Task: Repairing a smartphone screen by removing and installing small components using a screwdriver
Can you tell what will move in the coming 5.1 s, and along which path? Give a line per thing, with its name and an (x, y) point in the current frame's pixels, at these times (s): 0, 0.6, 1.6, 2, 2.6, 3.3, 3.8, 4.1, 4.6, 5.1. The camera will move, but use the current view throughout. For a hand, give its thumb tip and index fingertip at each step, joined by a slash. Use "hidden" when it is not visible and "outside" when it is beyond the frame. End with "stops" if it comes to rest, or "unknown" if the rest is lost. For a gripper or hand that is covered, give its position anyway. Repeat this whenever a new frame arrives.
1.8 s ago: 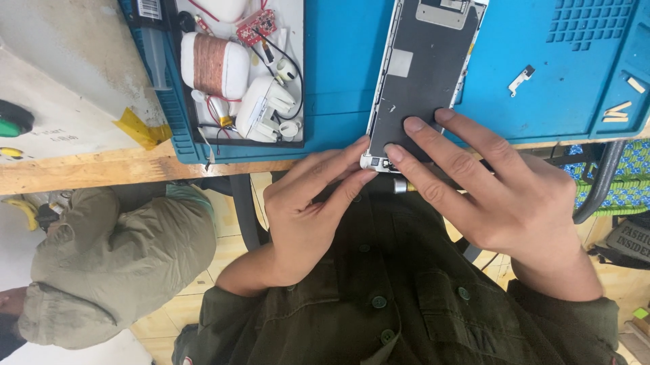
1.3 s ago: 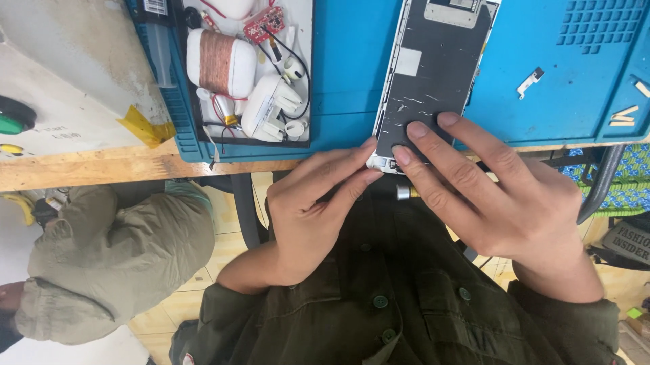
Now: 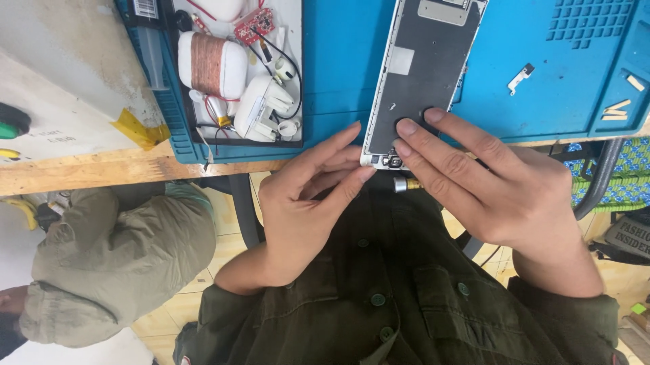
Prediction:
white-framed phone screen assembly: (424, 71) (425, 88) (392, 178) (392, 175) (382, 189) (378, 196) (371, 183) (365, 175) (376, 181) (370, 157)
yellow precision screwdriver with silver cap: (411, 184) (524, 199) (539, 231) (547, 238) (538, 281) (545, 310) (535, 295) (527, 294) (537, 295) (533, 256)
left hand: (369, 175)/(353, 127) (385, 160)/(385, 138) (384, 189)/(367, 175) (405, 205)/(388, 169) (434, 212)/(423, 204) (432, 228)/(420, 208) (396, 189)/(386, 177) (393, 188)/(374, 167) (408, 197)/(388, 181) (387, 159)/(373, 140)
right hand: (422, 153)/(399, 143) (506, 179)/(479, 160) (449, 226)/(525, 258) (454, 218)/(521, 255) (448, 247)/(518, 278) (452, 266)/(530, 303) (443, 265)/(515, 295) (445, 245)/(508, 287) (453, 250)/(519, 292) (449, 252)/(509, 264)

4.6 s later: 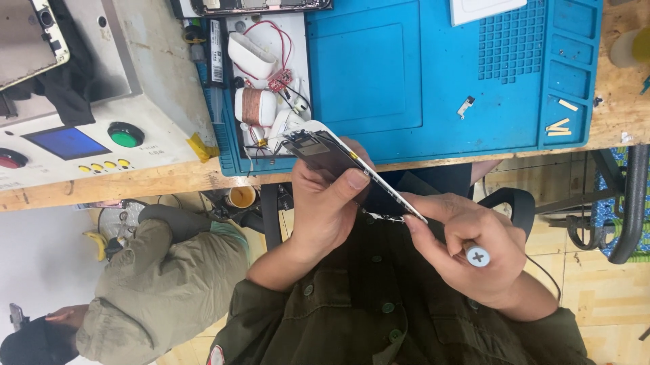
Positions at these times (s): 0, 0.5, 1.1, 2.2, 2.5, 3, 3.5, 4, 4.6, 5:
white-framed phone screen assembly: (354, 174) (353, 160) (365, 145) (384, 86) stops
yellow precision screwdriver with silver cap: (472, 251) (481, 231) (490, 201) (479, 133) (472, 136) (505, 191) (451, 236) (450, 221) (424, 189) (417, 188)
small silver metal bracket: (465, 106) (465, 106) (465, 106) hidden hidden (419, 182) (402, 194) (397, 186) (393, 148) (390, 147)
left hand: (364, 172)/(355, 166) (351, 150)/(348, 142) (392, 166)/(367, 132) (371, 156)/(372, 130) (360, 188)/(360, 186) (414, 197)/(404, 186) (396, 196)/(399, 188) (391, 194)/(388, 175) (365, 162)/(366, 162) (375, 166)/(373, 162)
right hand: (408, 220)/(458, 250) (415, 232)/(461, 238) (449, 203)/(475, 215) (465, 109)/(467, 109) (488, 99)/(470, 97) (428, 174)/(440, 171) (428, 202)/(402, 196) (410, 189)/(399, 186) (408, 146)/(398, 143) (408, 145)/(398, 142)

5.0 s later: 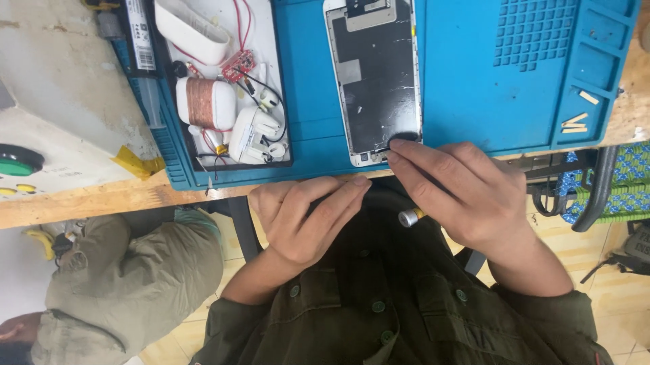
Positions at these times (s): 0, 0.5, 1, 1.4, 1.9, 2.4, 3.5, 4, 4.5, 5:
yellow precision screwdriver with silver cap: (418, 213) (495, 250) outside outside (636, 110) (637, 166) (632, 278) (635, 287) (518, 167) (472, 156)
left hand: (365, 182)/(363, 180) (373, 215)/(364, 210) (414, 244)/(409, 255) (401, 241)/(414, 253) (439, 237)/(442, 234) (478, 231)/(464, 206) (483, 267)/(482, 266) (479, 263)/(475, 251) (386, 180)/(386, 163) (381, 167)/(384, 155)
right hand: (407, 160)/(393, 154) (455, 209)/(442, 177) (624, 140)/outside (599, 91)/outside (577, 82)/outside (593, 159)/outside (564, 255)/outside (570, 271)/(611, 263) (469, 151)/(616, 189) (443, 155)/(507, 160)

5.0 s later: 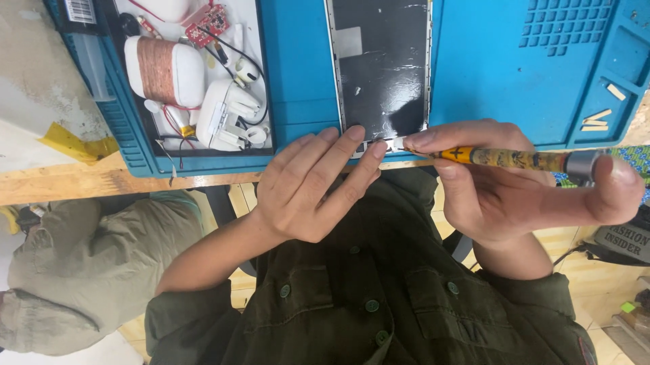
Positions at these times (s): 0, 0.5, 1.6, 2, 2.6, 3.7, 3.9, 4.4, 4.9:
yellow precision screwdriver with silver cap: (498, 158) (484, 165) (446, 192) (439, 194) (446, 198) (513, 165) outside outside (571, 208)
left hand: (376, 158)/(382, 144) (371, 146)/(380, 146) (373, 146)/(381, 142) (368, 149)/(379, 144) (362, 161)/(369, 148) (363, 158)/(368, 153) (364, 159)/(369, 157) (382, 217)/(367, 210) (452, 270)/(444, 270)
right hand: (453, 150)/(564, 175) (436, 170)/(424, 143) (417, 184)/(485, 239) (418, 174)/(445, 205) (417, 183)/(433, 183) (460, 150)/(499, 155) (617, 70)/outside (590, 110)/outside (521, 236)/outside

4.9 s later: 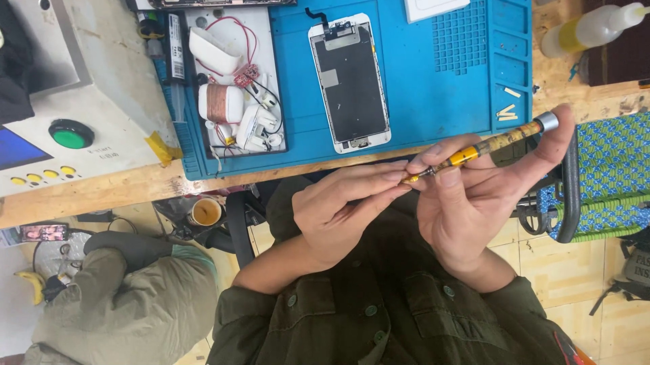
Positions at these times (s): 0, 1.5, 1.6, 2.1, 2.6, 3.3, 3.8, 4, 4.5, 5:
yellow precision screwdriver with silver cap: (481, 149) (495, 175) (495, 175) (489, 161) (485, 152) (477, 140) (402, 121) (386, 119) (377, 120) (371, 133)
left hand: (409, 193)/(396, 180) (400, 189)/(390, 178) (401, 187)/(391, 176) (398, 184)/(388, 169) (400, 187)/(388, 171) (396, 180)/(380, 162) (358, 171)/(353, 163) (357, 167)/(353, 158) (356, 160)/(352, 150) (356, 156)/(351, 148)
right hand: (449, 166)/(564, 122) (444, 175)/(582, 147) (444, 173)/(580, 147) (441, 161)/(572, 132) (452, 169)/(584, 140) (442, 155)/(563, 115) (383, 132)/(434, 103) (369, 132)/(406, 101) (363, 132)/(391, 103) (366, 148)/(389, 134)

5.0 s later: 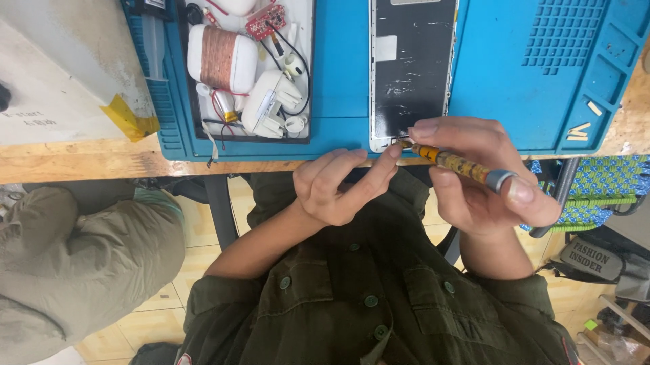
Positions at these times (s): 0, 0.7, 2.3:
left hand: (396, 160)/(395, 152) (399, 154)/(400, 152) (154, 189)/(142, 199)
right hand: (435, 174)/(503, 186) (424, 165)/(497, 194) unknown

